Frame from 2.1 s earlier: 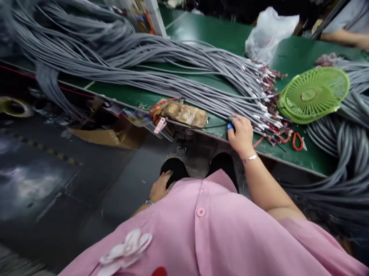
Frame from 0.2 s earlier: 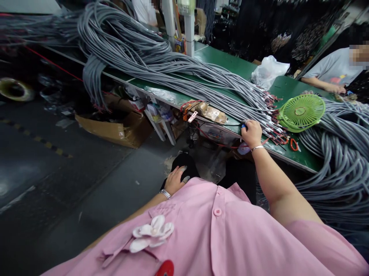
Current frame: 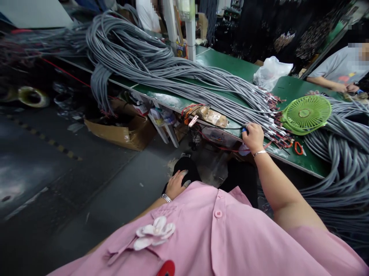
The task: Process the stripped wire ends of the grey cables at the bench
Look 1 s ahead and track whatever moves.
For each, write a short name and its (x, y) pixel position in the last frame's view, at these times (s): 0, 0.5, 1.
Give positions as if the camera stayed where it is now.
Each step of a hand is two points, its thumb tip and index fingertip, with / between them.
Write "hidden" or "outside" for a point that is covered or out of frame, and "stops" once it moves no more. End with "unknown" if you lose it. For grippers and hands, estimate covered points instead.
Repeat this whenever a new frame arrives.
left hand: (187, 184)/(187, 173) (198, 144)/(203, 141) (209, 124)/(209, 125)

